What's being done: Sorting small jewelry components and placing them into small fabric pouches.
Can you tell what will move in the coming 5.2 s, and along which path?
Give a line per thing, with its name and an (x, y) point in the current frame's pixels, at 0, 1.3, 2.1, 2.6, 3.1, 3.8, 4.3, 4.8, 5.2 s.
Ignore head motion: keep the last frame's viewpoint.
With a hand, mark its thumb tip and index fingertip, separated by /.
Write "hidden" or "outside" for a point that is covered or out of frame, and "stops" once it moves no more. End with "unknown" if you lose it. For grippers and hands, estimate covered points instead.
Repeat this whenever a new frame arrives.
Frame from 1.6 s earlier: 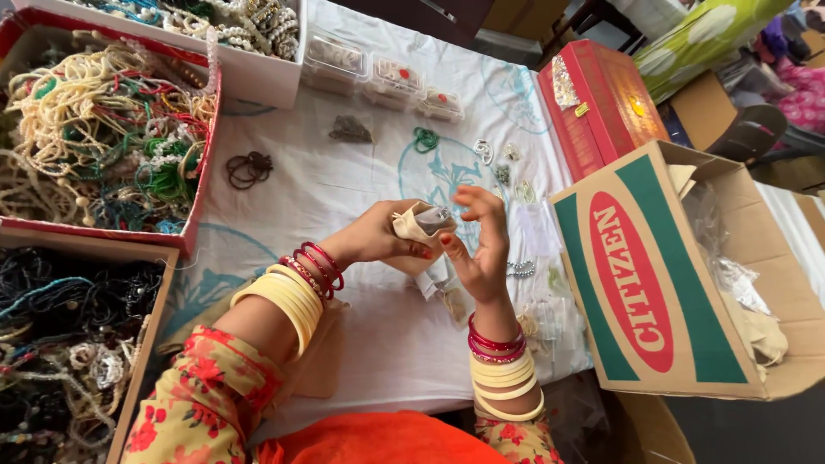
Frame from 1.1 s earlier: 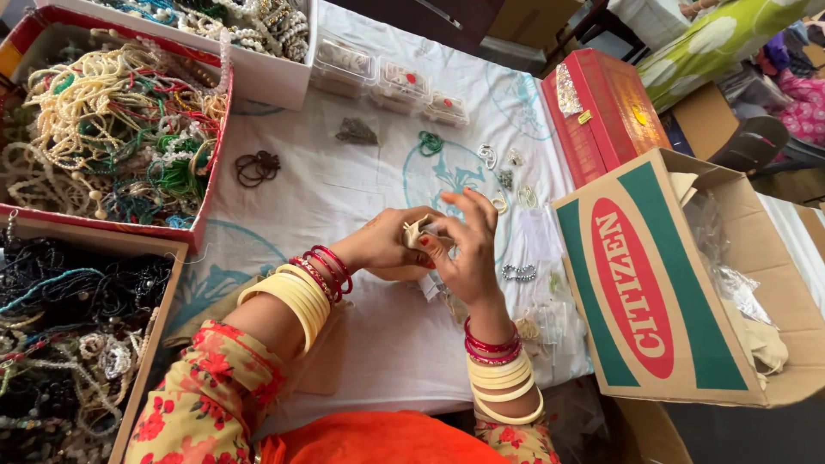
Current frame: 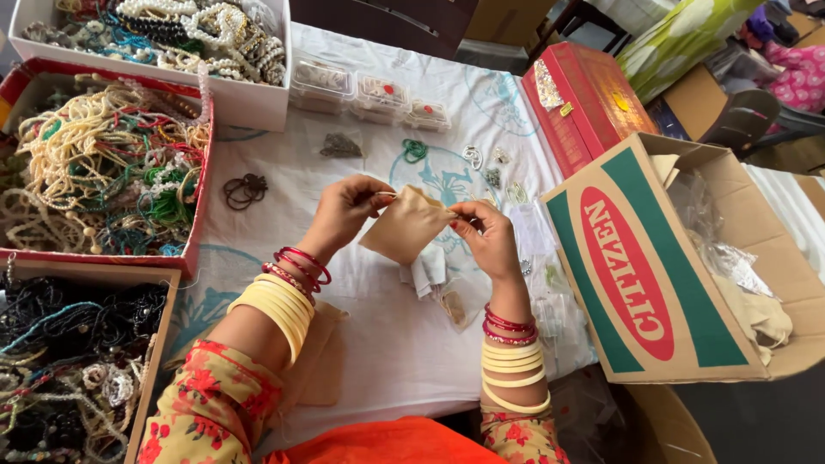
beige drawstring pouch: (406, 226) (277, 136) (258, 125) (252, 130) stops
beige drawstring pouch: (317, 354) (317, 354) (317, 354) (317, 354) (361, 265) (344, 269) (345, 254) (357, 249) (346, 221)
beige drawstring pouch: hidden hidden hidden hidden (305, 330) (305, 330) (312, 301) (332, 311) (319, 327)
left hand: (391, 199)/(392, 193) (310, 148)/(292, 119) (276, 123)/(260, 89) (299, 323)/(309, 277) (344, 228)/(346, 196) (353, 273)/(348, 268) (354, 229)/(348, 230) (378, 286)/(383, 224) (368, 228)/(362, 216)
right hand: (451, 221)/(453, 211) (458, 217)/(429, 206) (443, 214)/(421, 206) (421, 224)/(410, 214) (413, 220)/(413, 212) (399, 233)/(402, 231) (365, 278)/(368, 262) (385, 267)/(375, 258) (334, 312)/(328, 312)

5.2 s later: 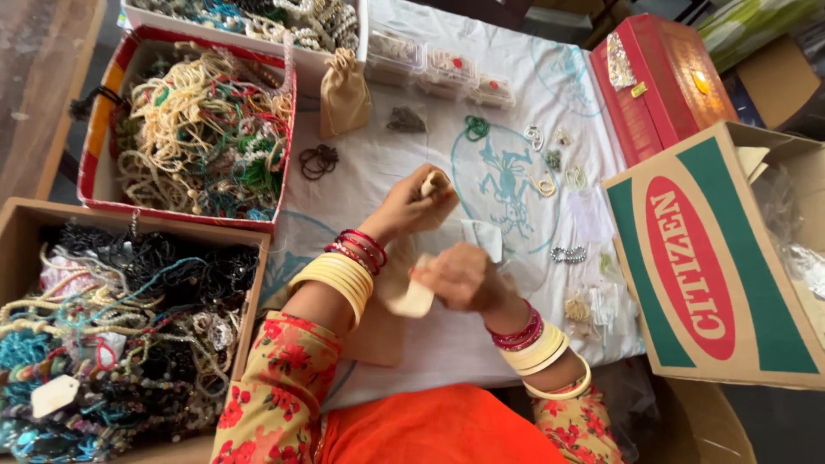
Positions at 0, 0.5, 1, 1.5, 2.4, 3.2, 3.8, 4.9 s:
beige drawstring pouch: (436, 188) (446, 225) (439, 223) (451, 211) (462, 224) (455, 207) (425, 193) (474, 211)
beige drawstring pouch: (405, 286) (399, 342) stops
clear packet of dark beads: (406, 121) (406, 121) (404, 124) (494, 184) (476, 238) (477, 219) (476, 217) hidden
left hand: (451, 197)/(445, 185) (439, 262)/(462, 189) (437, 260)/(456, 213) (452, 246)/(462, 196) (451, 254)/(479, 199) (461, 245)/(475, 183) (456, 232)/(482, 171) (481, 232)/(490, 207)
right hand: (421, 273)/(417, 273) (473, 270)/(461, 256) (409, 128)/(407, 100) (497, 182)/(505, 158) (477, 237)/(478, 223) (471, 222)/(478, 210) (462, 229)/(481, 186) (495, 226)/(493, 213)

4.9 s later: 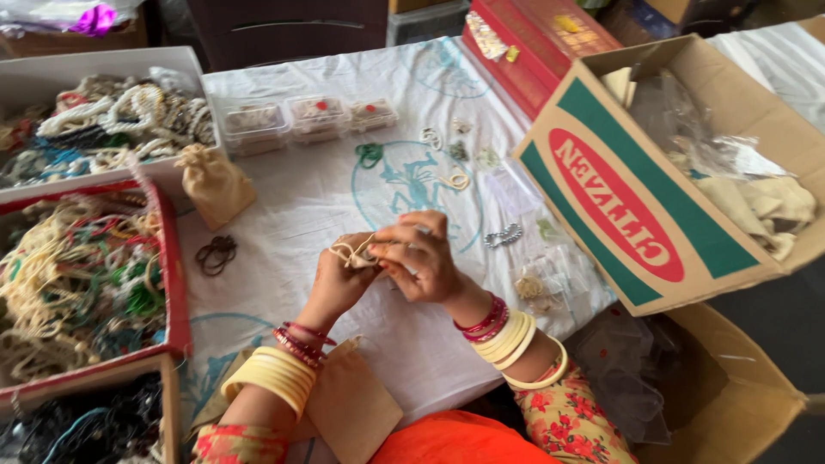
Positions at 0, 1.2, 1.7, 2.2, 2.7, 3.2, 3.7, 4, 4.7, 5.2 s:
beige drawstring pouch: (353, 255) (371, 256) (369, 250) (358, 250) (360, 261) (348, 270) (329, 209) (263, 175) (249, 177) (249, 177)
beige drawstring pouch: (352, 401) (352, 401) (352, 401) (352, 401) (352, 401) (352, 401) (352, 401) (352, 401) (349, 393) (355, 274)
left hand: (385, 263)/(383, 237) (346, 230)/(355, 227) (335, 227)/(346, 220) (277, 214)/(291, 224) (348, 255)/(334, 201) (364, 249)/(355, 228) (327, 234)/(315, 215) (322, 230)/(315, 210) (288, 207)/(262, 193) (326, 233)/(328, 226)
right hand: (381, 260)/(373, 249) (387, 237)/(383, 222) (392, 246)/(385, 234) (396, 260)/(392, 256) (410, 230)/(405, 230) (396, 246)/(389, 209) (356, 192)/(356, 181) (283, 165)/(289, 147) (344, 350)/(327, 322) (364, 250)/(367, 243)

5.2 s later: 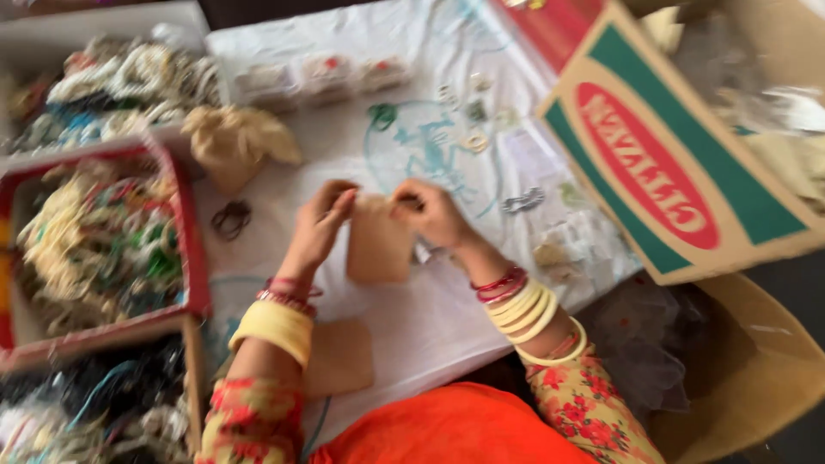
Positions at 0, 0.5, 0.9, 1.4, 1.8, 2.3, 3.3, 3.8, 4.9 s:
beige drawstring pouch: (382, 240) (364, 241) (379, 230) (375, 212) (381, 220) (388, 221) (402, 247) (398, 241) (385, 246)
clear packet of tan beads: (473, 264) (473, 264) (473, 264) (473, 264) (471, 264) (443, 159) (431, 231) (414, 236) hidden
left hand: (352, 197)/(355, 189) (375, 213)/(375, 189) (390, 272)/(397, 187) (392, 247)/(387, 194) (395, 255)/(393, 200) (408, 258)/(392, 189) (413, 286)/(422, 220) (412, 277)/(415, 211) (380, 225)/(381, 179)
right hand: (391, 216)/(394, 209) (391, 229)/(381, 208) (392, 231)/(389, 212) (468, 184)/(456, 176) (469, 246)/(468, 225) (474, 177)/(471, 160) (432, 212)/(432, 215) (427, 224)/(415, 219) (406, 229)/(407, 214)

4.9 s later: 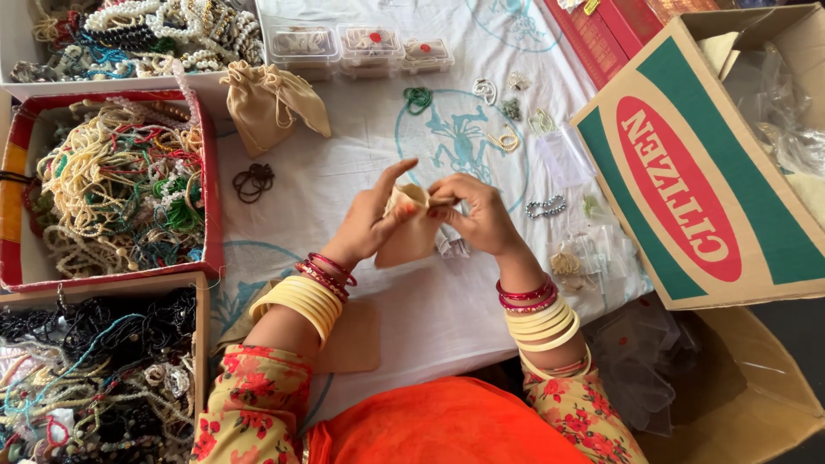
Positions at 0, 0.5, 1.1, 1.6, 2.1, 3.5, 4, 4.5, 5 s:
beige drawstring pouch: (407, 228) (417, 203) (411, 204) (309, 134) (308, 119) stops
beige drawstring pouch: (343, 338) (343, 338) (343, 338) (343, 338) (343, 338) (399, 196) (411, 213) (405, 211) (402, 189)
left hand: (407, 207)/(410, 159) (367, 159)/(362, 156) (410, 201)/(404, 169) (309, 131)/(287, 114) (304, 132)/(276, 106) (384, 168)/(384, 162) (407, 185)/(405, 164) (390, 178)/(394, 179) (408, 234)/(401, 139)
right hand: (430, 214)/(433, 199) (463, 182)/(459, 178) (456, 178)/(451, 173) (442, 187)/(437, 163) (380, 252)/(371, 214) (422, 180)/(424, 174) (416, 179)/(413, 163) (418, 198)/(416, 198) (406, 208)/(407, 196)

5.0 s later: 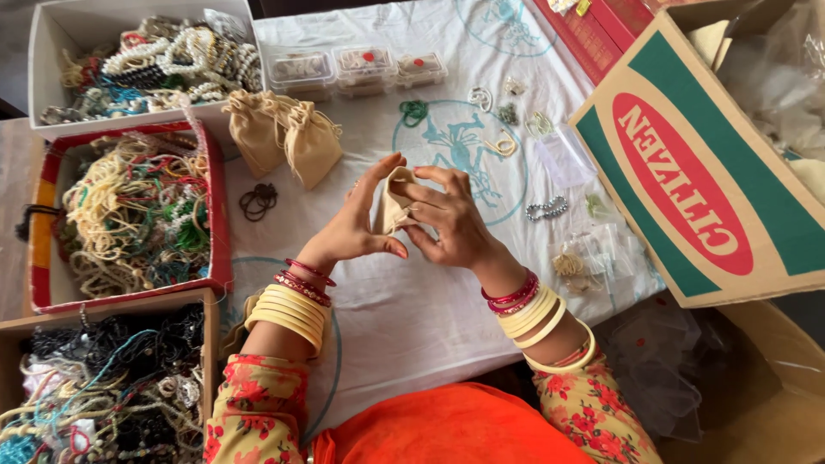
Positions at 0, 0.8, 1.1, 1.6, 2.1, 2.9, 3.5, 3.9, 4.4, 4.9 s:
clear packet of golden beads: (569, 266) (569, 266) (579, 260) (433, 209) (393, 205) hidden hidden hidden hidden hidden
left hand: (406, 249)/(394, 159) (423, 238)/(413, 178) (426, 245)/(418, 180) (417, 241)/(410, 177) (419, 246)/(410, 178) (417, 242)/(405, 169) (408, 237)/(404, 160) (404, 201)/(407, 185) (384, 181)/(389, 176) (375, 177)/(380, 174)
right hand: (403, 225)/(402, 213) (634, 233)/(636, 226) (598, 268)/(619, 253) (478, 178)/(475, 177) (438, 215)/(419, 213) (408, 234)/(413, 194) (409, 227)/(418, 210) (409, 220)/(420, 194) (429, 199)/(425, 169) (463, 179)/(448, 155)

